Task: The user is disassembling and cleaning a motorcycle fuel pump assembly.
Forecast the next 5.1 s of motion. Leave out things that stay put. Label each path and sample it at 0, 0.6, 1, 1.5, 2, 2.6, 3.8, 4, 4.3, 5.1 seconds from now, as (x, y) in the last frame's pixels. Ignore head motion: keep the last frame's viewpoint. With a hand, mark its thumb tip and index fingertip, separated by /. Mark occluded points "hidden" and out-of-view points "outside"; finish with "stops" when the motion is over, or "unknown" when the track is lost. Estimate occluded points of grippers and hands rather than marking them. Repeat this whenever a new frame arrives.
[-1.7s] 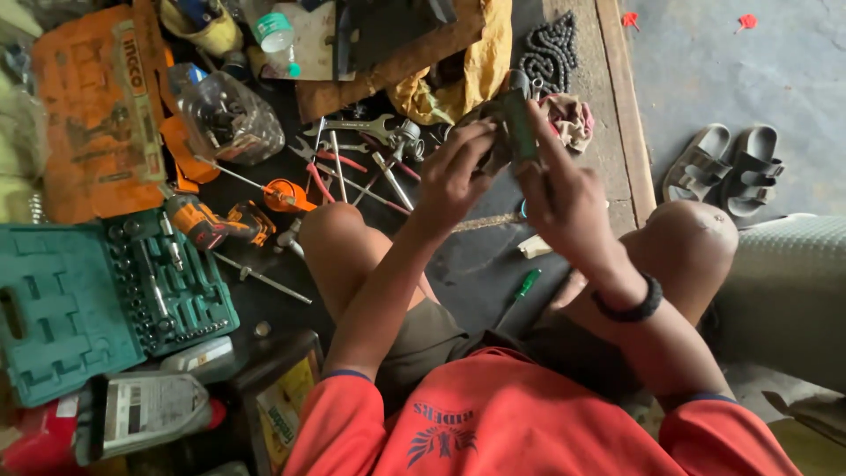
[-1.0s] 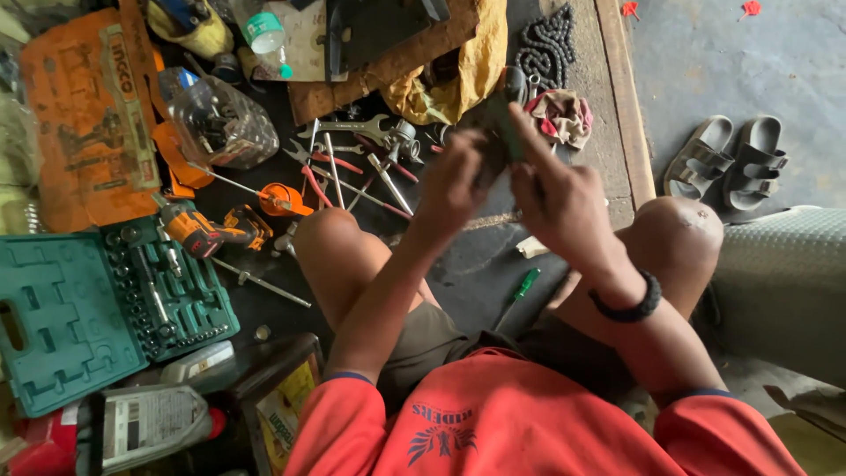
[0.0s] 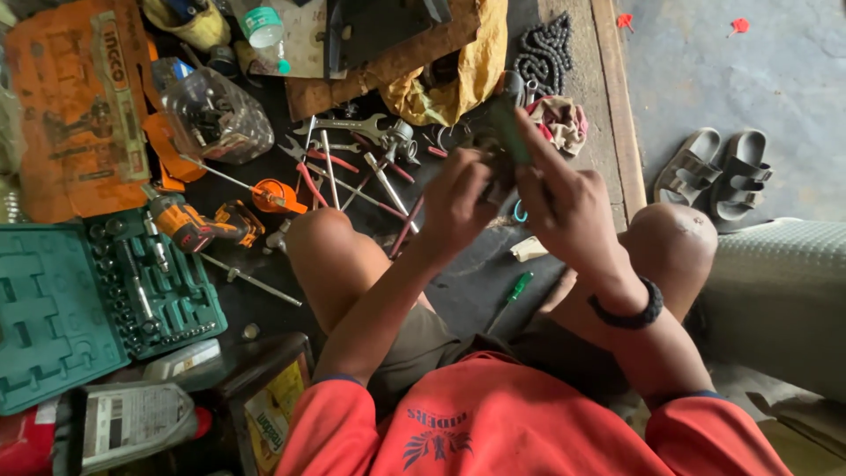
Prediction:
round grooved metal clutch part: (486, 164) (475, 161) (472, 160) (474, 155) (475, 162) (477, 159) (476, 162) (479, 167) (478, 169) (468, 169)
flat green saw blade piece: (510, 135) (506, 154) (504, 154) (503, 153) (502, 156) (502, 148) (501, 146) (501, 148) (501, 149) (496, 153)
left hand: (502, 178)/(492, 168) (486, 182)/(477, 170) (494, 170)/(474, 166) (499, 165)/(477, 166) (492, 178)/(476, 173) (490, 170)/(479, 167) (502, 183)/(483, 174) (493, 177)/(478, 171) (494, 181)/(477, 174) (492, 189)/(476, 179)
right hand: (525, 176)/(523, 114) (524, 192)/(516, 130) (519, 193)/(515, 129) (518, 191)/(516, 132) (516, 188)/(510, 131) (518, 177)/(515, 122) (517, 179)/(513, 124) (518, 178)/(512, 122) (517, 179)/(512, 121) (514, 188)/(509, 131)

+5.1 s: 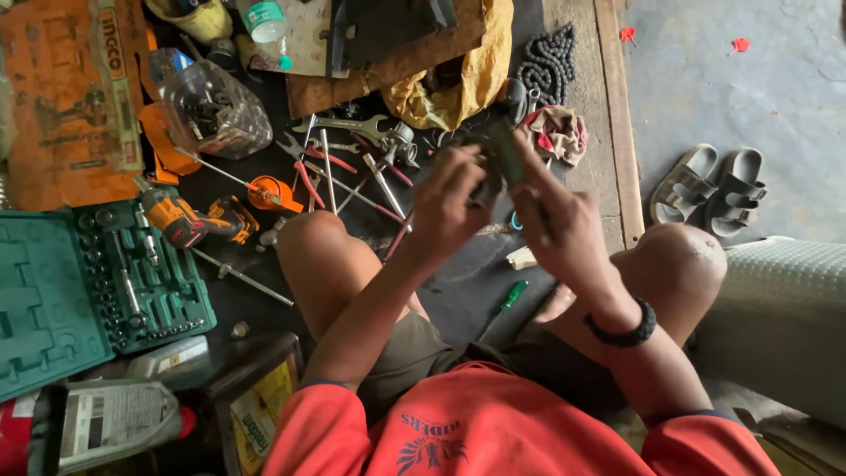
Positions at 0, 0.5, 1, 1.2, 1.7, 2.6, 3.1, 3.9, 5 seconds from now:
round grooved metal clutch part: (476, 169) (485, 192) (469, 177) (482, 186) (476, 175) (466, 161) (480, 180) (483, 187) (468, 171)
left hand: (499, 190)/(484, 179) (503, 193)/(491, 191) (493, 184)/(477, 182) (498, 203)/(486, 192) (498, 182)/(479, 180) (492, 174)/(479, 172) (499, 184)/(481, 180) (502, 203)/(489, 189) (495, 177)/(479, 174)

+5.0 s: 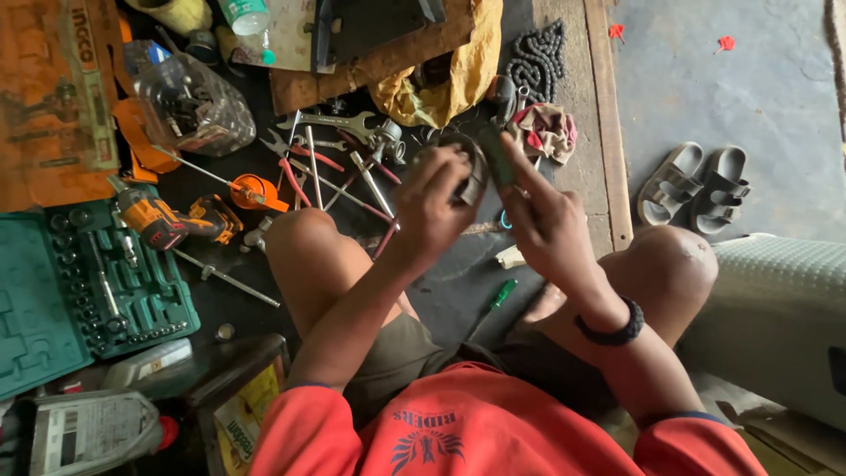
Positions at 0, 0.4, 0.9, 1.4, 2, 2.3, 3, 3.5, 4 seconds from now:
round grooved metal clutch part: (457, 168) (470, 163) (466, 161) (461, 153) (475, 151) (480, 153) (462, 162) (465, 158) (456, 152)
flat green saw blade piece: (497, 159) (574, 124) (516, 159) (497, 161) (513, 147) (519, 147) (498, 158) (497, 158) (486, 160)
left hand: (485, 174)/(468, 172) (482, 171)/(467, 158) (465, 154)/(467, 146) (457, 154)/(460, 131) (476, 144)/(474, 145) (491, 148)/(479, 147) (446, 144)/(457, 147) (435, 129)/(460, 161) (418, 125)/(447, 128)
right hand: (516, 191)/(512, 132) (570, 168)/(601, 103) (530, 202)/(538, 132) (501, 201)/(523, 137) (515, 188)/(535, 116) (524, 185)/(537, 119) (503, 198)/(517, 134) (503, 196)/(520, 130) (495, 202)/(500, 137)

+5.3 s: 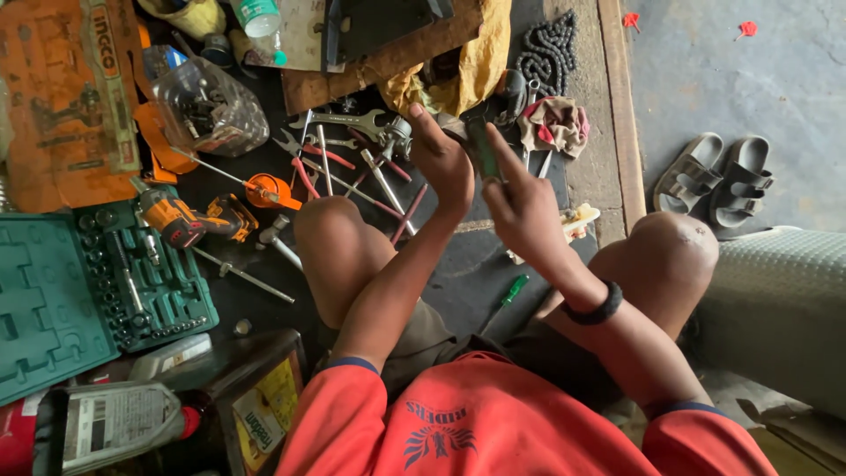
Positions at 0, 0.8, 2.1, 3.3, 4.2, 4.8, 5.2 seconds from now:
round grooved metal clutch part: (452, 143) (444, 140) (468, 153) (467, 151) (415, 132) (432, 151) (414, 150)
flat green saw blade piece: (482, 153) (526, 123) (501, 167) (499, 169) (625, 98) (552, 123) (607, 102)
left hand: (417, 110)/(443, 122) (393, 104)/(409, 96) (438, 118)/(467, 131) (440, 120)/(461, 141) (360, 94)/(371, 90) (378, 106)/(407, 106) (357, 103)/(397, 109)
right hand: (491, 186)/(494, 125) (527, 161)/(538, 113) (502, 162)/(509, 107) (496, 160)/(497, 111) (622, 96)/(652, 56) (555, 122)/(559, 93) (582, 127)/(650, 76)

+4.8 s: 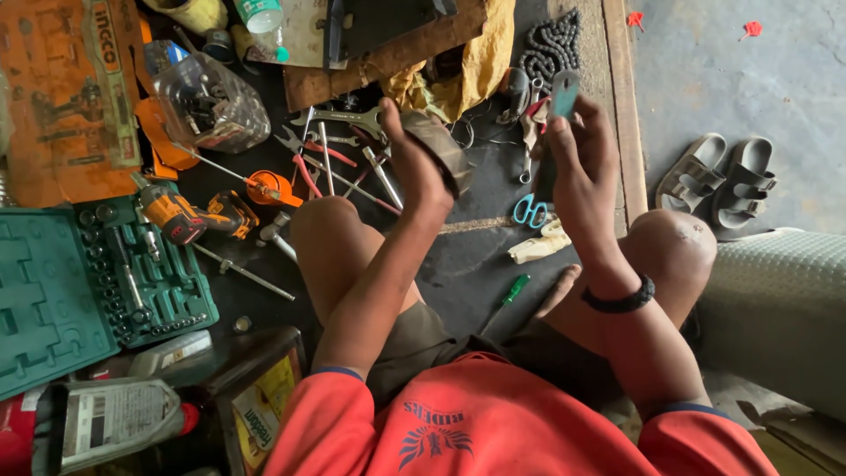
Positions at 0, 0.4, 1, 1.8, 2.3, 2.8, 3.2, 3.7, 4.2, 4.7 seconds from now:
round grooved metal clutch part: (435, 152) (417, 151) (436, 156) (458, 180) (473, 168) (481, 179) (467, 170) (476, 176) (465, 159) (479, 174)
flat green saw blade piece: (556, 126) (613, 106) (577, 115) (484, 170) (502, 159) (506, 146) (500, 155) stops
left hand: (381, 106)/(410, 106) (359, 103)/(400, 109) (387, 102)/(425, 122) (447, 104)/(468, 133) (479, 146)/(492, 140) (489, 144)/(501, 162) (467, 127)/(478, 147) (475, 134)/(487, 156) (466, 122)/(481, 141) (475, 135)/(487, 153)
right hand: (559, 125)/(565, 96) (587, 130)/(657, 80) (571, 133)/(594, 94) (493, 184)/(481, 141) (500, 175)/(493, 130) (506, 169)/(509, 112) (504, 177)/(499, 123) (507, 176)/(500, 121) (508, 179)/(497, 128) (508, 176)/(501, 122)

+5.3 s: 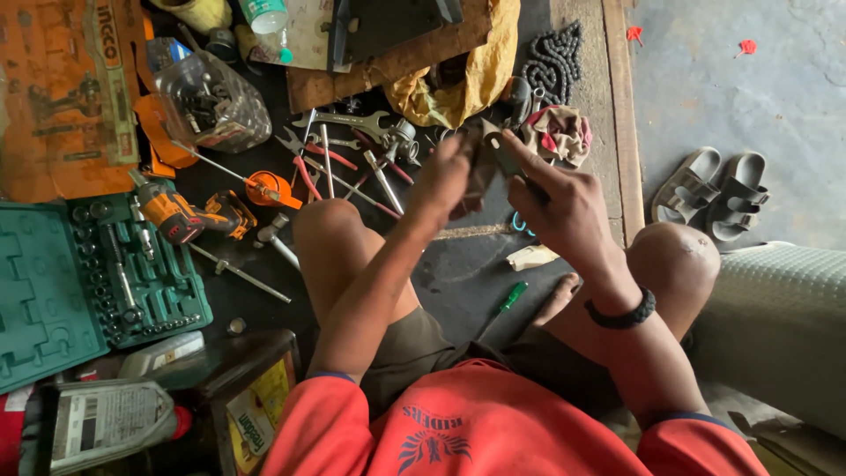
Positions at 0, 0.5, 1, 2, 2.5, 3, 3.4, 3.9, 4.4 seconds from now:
round grooved metal clutch part: (472, 169) (482, 187) (468, 170) (473, 174) (475, 176) (483, 186) stops
left hand: (469, 149)/(483, 152) (491, 145)/(500, 167) (476, 129)/(487, 153) (473, 127)/(485, 155) (477, 135)/(491, 154) (483, 138)/(491, 157) (488, 139)/(499, 160) stops

